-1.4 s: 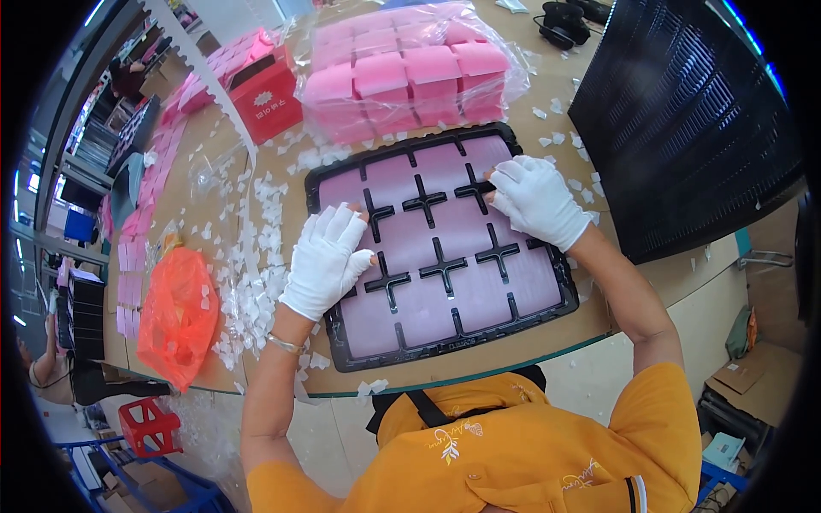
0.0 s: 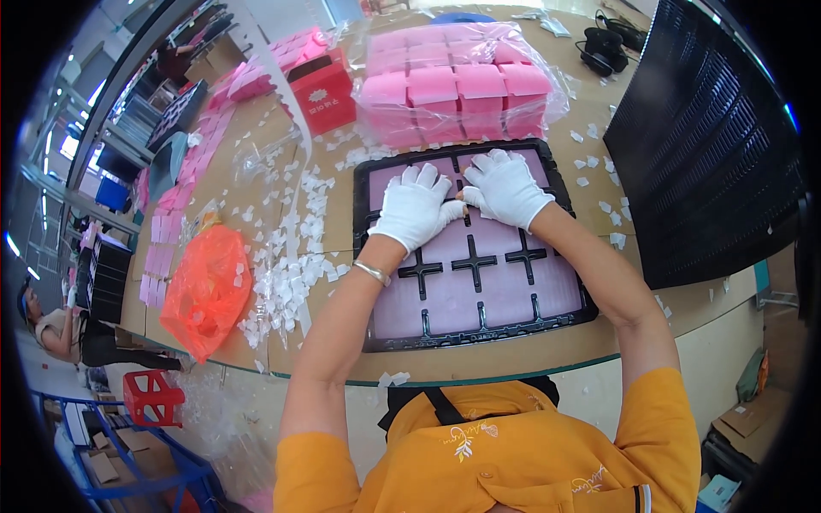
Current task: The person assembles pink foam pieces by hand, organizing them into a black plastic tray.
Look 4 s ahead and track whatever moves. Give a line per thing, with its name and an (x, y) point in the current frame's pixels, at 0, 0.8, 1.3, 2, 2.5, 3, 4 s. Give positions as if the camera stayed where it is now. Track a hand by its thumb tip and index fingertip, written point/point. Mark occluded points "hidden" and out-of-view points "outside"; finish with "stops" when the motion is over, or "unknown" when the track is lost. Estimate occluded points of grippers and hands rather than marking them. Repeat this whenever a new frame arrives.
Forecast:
black plastic tray with pink foam: (471, 240) (471, 240) (471, 240) (459, 239) (474, 311) (758, 365) hidden
left hand: (456, 207)/(440, 186) (361, 185)/(368, 170) (347, 268)/(352, 270) (337, 272)/(339, 266) (308, 330)/(314, 308) (307, 211)/(307, 158) unknown
right hand: (466, 194)/(472, 176) (537, 161)/(538, 156) (589, 228)/(584, 226) (600, 219)/(603, 228) (637, 297)/(624, 297) unknown

